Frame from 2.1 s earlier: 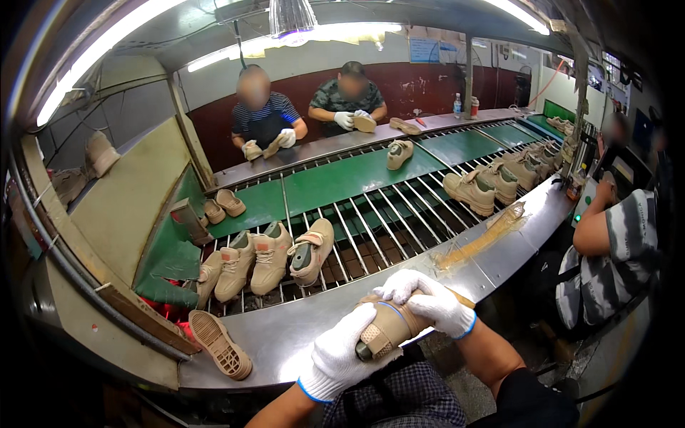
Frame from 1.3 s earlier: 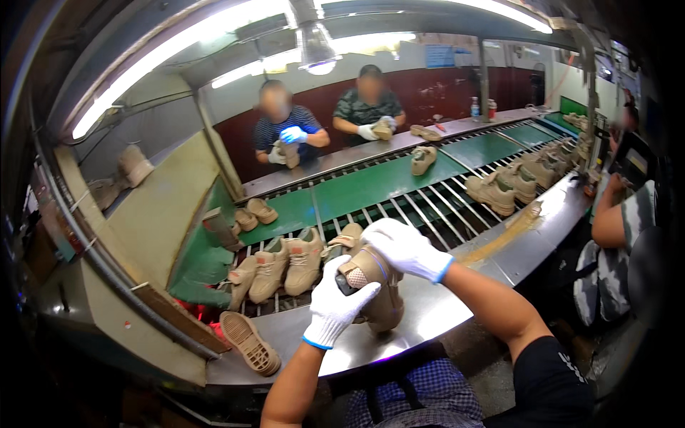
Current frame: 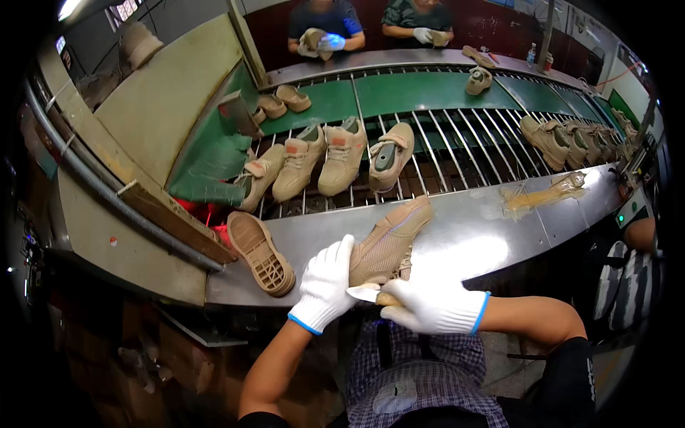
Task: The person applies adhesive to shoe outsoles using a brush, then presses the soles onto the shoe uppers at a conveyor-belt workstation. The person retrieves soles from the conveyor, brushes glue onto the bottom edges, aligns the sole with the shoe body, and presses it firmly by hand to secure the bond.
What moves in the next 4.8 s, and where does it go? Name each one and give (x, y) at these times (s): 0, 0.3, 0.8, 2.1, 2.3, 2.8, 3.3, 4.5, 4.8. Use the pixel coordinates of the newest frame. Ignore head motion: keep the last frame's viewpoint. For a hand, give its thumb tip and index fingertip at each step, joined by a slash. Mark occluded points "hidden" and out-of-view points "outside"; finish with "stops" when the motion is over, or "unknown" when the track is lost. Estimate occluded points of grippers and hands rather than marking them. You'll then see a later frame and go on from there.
tan sneaker with sole: (387, 244) (394, 236) (397, 236) (399, 259) (397, 258) (396, 253) (395, 261) (380, 252) (368, 254)
wooden-handled knife: (377, 296) (405, 244) (410, 249) (431, 261) (429, 234) (428, 250) (414, 257) (432, 253) (445, 258)
left hand: (372, 283)/(348, 238) (394, 262)/(369, 217) (382, 262)/(368, 215) (387, 264)/(381, 231) (386, 261)/(382, 232) (389, 264)/(379, 231) (385, 267)/(386, 234) (409, 265)/(392, 218) (395, 274)/(391, 223)
right hand: (387, 311)/(393, 293) (414, 261)/(427, 249) (420, 258)/(431, 247) (429, 278)/(437, 265) (419, 251)/(418, 263) (425, 268)/(425, 266) (417, 273)/(418, 278) (410, 262)/(414, 264) (422, 263)/(425, 262)

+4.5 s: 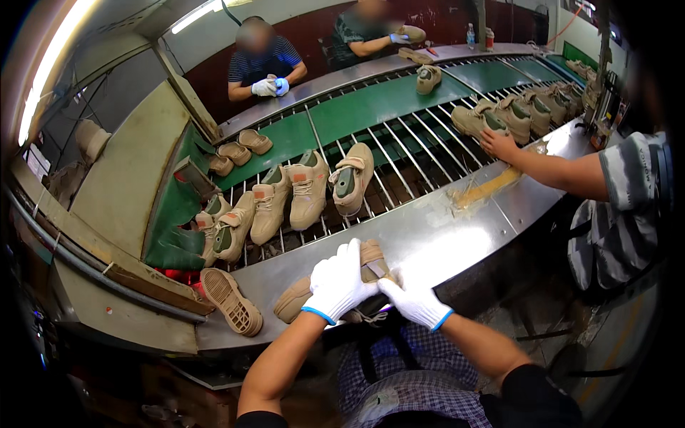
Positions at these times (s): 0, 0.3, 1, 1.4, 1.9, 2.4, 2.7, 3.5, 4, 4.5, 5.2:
tan sneaker with sole: (348, 280) (339, 284) (346, 277) (365, 263) (358, 292) (350, 302) (349, 292) (419, 129) stops
tan sneaker upper on last: (352, 179) (352, 179) (352, 179) (352, 179) (352, 179) (352, 179) (352, 179) (353, 169) (360, 211) (391, 325) (416, 337)
tan rubber outsole: (231, 301) (231, 301) (231, 301) (231, 301) (231, 301) (231, 301) (231, 301) (231, 301) (231, 301) (220, 308) (364, 326)
wooden-handled knife: (385, 278) (402, 278) (425, 251) stops
left hand: (382, 284)/(354, 245) (371, 296)/(354, 250) (363, 310)/(355, 291) (376, 302)/(358, 269) (381, 331)/(388, 315) (365, 348)/(374, 335) (354, 342)/(360, 320) (297, 304)/(288, 298) (292, 303)/(285, 296) (203, 283)/(180, 276) (343, 312)/(342, 291)
right hand: (382, 281)/(389, 281) (393, 280)/(399, 276) (386, 268)/(376, 257) (394, 254)/(391, 237) (387, 305)/(407, 286) (379, 326)/(398, 308) (370, 301)/(363, 292) (334, 191)/(366, 174) (379, 219)/(380, 202) (419, 316)/(405, 319) (434, 303)/(403, 315)

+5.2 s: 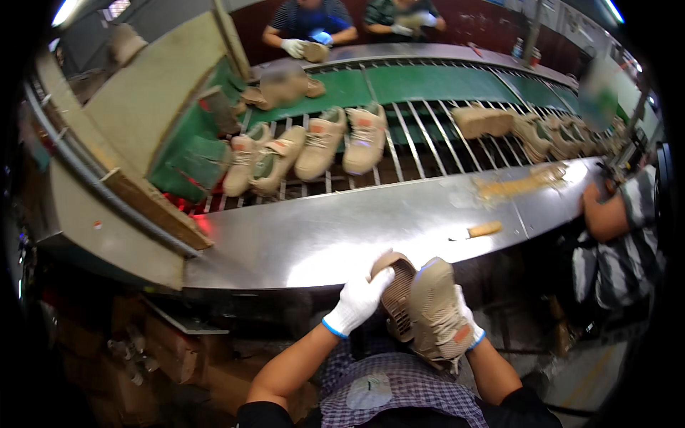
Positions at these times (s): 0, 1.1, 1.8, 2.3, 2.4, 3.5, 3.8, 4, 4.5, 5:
tan sneaker upper on last: (439, 312) (425, 331) (419, 329) (404, 334) (402, 339) (409, 349) (368, 332) (360, 340) (363, 345) (365, 344)
tan rubber outsole: (396, 291) (403, 297) (394, 288) (399, 301) (408, 288) (403, 312) (365, 282) (366, 304) (385, 303) (390, 312)
left hand: (387, 270)/(386, 249) (416, 322)/(418, 276) (411, 323)/(422, 254) (391, 332)/(382, 291) (394, 316)/(394, 285) (395, 364)/(384, 305) (357, 311)/(347, 256) (346, 314)/(349, 272) (365, 323)/(371, 279) (368, 299)/(370, 274)
right hand: (457, 285)/(426, 290) (440, 314)/(415, 319) (446, 313)/(426, 314) (429, 300)/(427, 255) (423, 304)/(420, 262) (431, 307)/(420, 272) (381, 299)/(381, 279) (382, 337)/(382, 294) (378, 295)/(380, 282) (382, 342)/(407, 305)

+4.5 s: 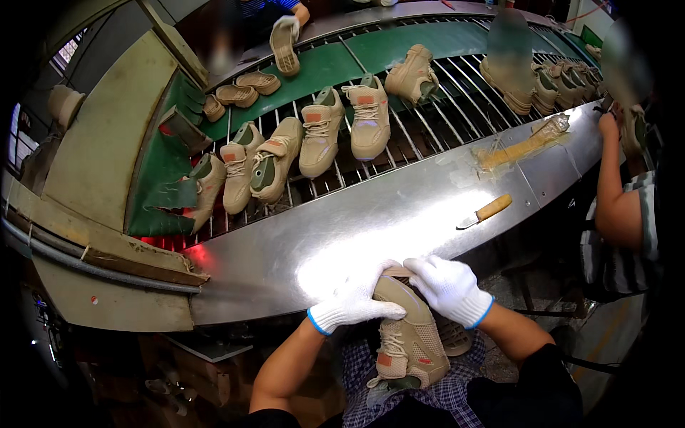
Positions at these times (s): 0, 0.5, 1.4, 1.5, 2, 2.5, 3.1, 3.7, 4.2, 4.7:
tan sneaker upper on last: (407, 337) (408, 334) (402, 346) (402, 346) (395, 336) (380, 322) (399, 336) (405, 321) (392, 305) (387, 302)
tan rubber outsole: (417, 284) (425, 294) (420, 304) (417, 304) (411, 292) (394, 292) (431, 330) (420, 367) (415, 342) (400, 330)
left hand: (403, 311)/(398, 263) (401, 286)/(397, 259) (402, 259)/(393, 272) (402, 260)/(392, 273) (366, 251)/(372, 246) (329, 290)/(348, 273) (403, 344)/(393, 291) (390, 264)/(399, 274) (416, 357)/(391, 337) (405, 352)/(379, 330)
right hand: (410, 279)/(409, 264) (423, 327)/(440, 283) (418, 314)/(416, 281) (419, 321)/(415, 284) (393, 327)/(392, 274) (447, 342)/(419, 281) (410, 306)/(405, 281) (421, 390)/(428, 354) (414, 366)/(416, 321) (400, 357)/(402, 309)

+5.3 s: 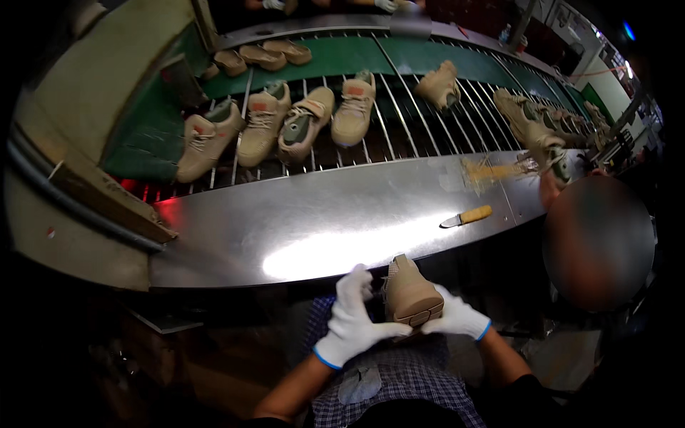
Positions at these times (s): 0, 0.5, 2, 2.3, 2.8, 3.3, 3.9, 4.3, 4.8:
tan sneaker upper on last: (405, 285) (375, 252) (337, 233) (340, 217) (334, 218) (326, 223) (314, 222) (328, 242) (338, 243)
tan rubber outsole: (420, 308) (421, 235) (322, 208) (322, 194) (323, 190) (318, 198) (334, 177) (321, 219) (339, 212)
wooden-handled knife: (469, 216) (469, 216) (380, 224) (341, 215) (360, 201) (375, 189) (407, 208) (385, 213) (366, 234)
left hand: (403, 327)/(354, 263) (410, 320)/(384, 243) (321, 286)/(274, 249) (350, 271)/(308, 215) (336, 259)/(305, 212) (310, 270)/(288, 210) (361, 205)/(345, 155) (283, 266)/(268, 222) (326, 248)/(317, 207)
right hand: (417, 331)/(421, 286) (466, 214)/(418, 179) (388, 235)/(390, 214) (353, 227)/(366, 216) (342, 283)/(357, 268) (389, 193)/(397, 192) (401, 219)/(411, 209) (385, 227)/(391, 214) (369, 252)/(380, 238)

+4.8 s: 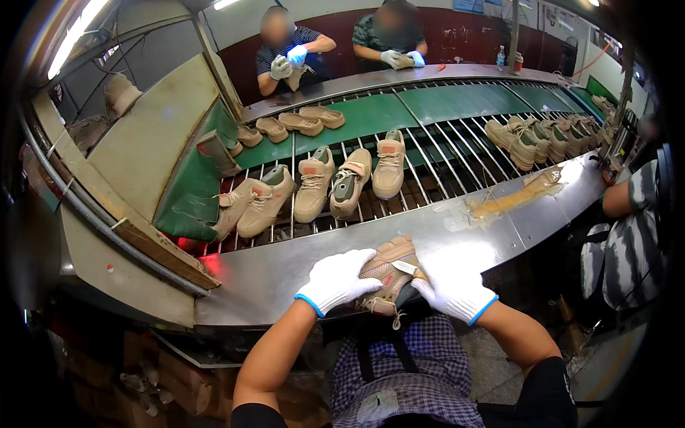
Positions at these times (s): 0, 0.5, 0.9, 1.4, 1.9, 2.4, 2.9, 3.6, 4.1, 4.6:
tan sneaker upper on last: (387, 284) (379, 286) (371, 287) (361, 286) (357, 290) (352, 269) (359, 278) (430, 149) stops
tan rubber outsole: (385, 257) (384, 256) (377, 258) (354, 263) (357, 273) (363, 253) (390, 300) (447, 144) stops
wooden-handled knife: (411, 270) (396, 271) (397, 278) (404, 272) (448, 247) (451, 238) stops
left hand: (379, 284)/(368, 252) (372, 283)/(365, 254) (367, 287)/(364, 255) (395, 288)/(381, 237) (381, 331)/(391, 286) (376, 312)/(382, 280) (323, 292)/(308, 261) (309, 384)/(307, 386) (330, 365)/(332, 370) (323, 372)/(327, 380)
right hand: (414, 284)/(423, 271) (397, 281)/(403, 276) (400, 293)/(413, 282) (400, 282)/(402, 290) (435, 258)/(444, 239) (385, 272)/(391, 253) (388, 269)/(355, 282) (422, 272)/(416, 270) (469, 351)/(480, 348) (472, 155)/(468, 143)

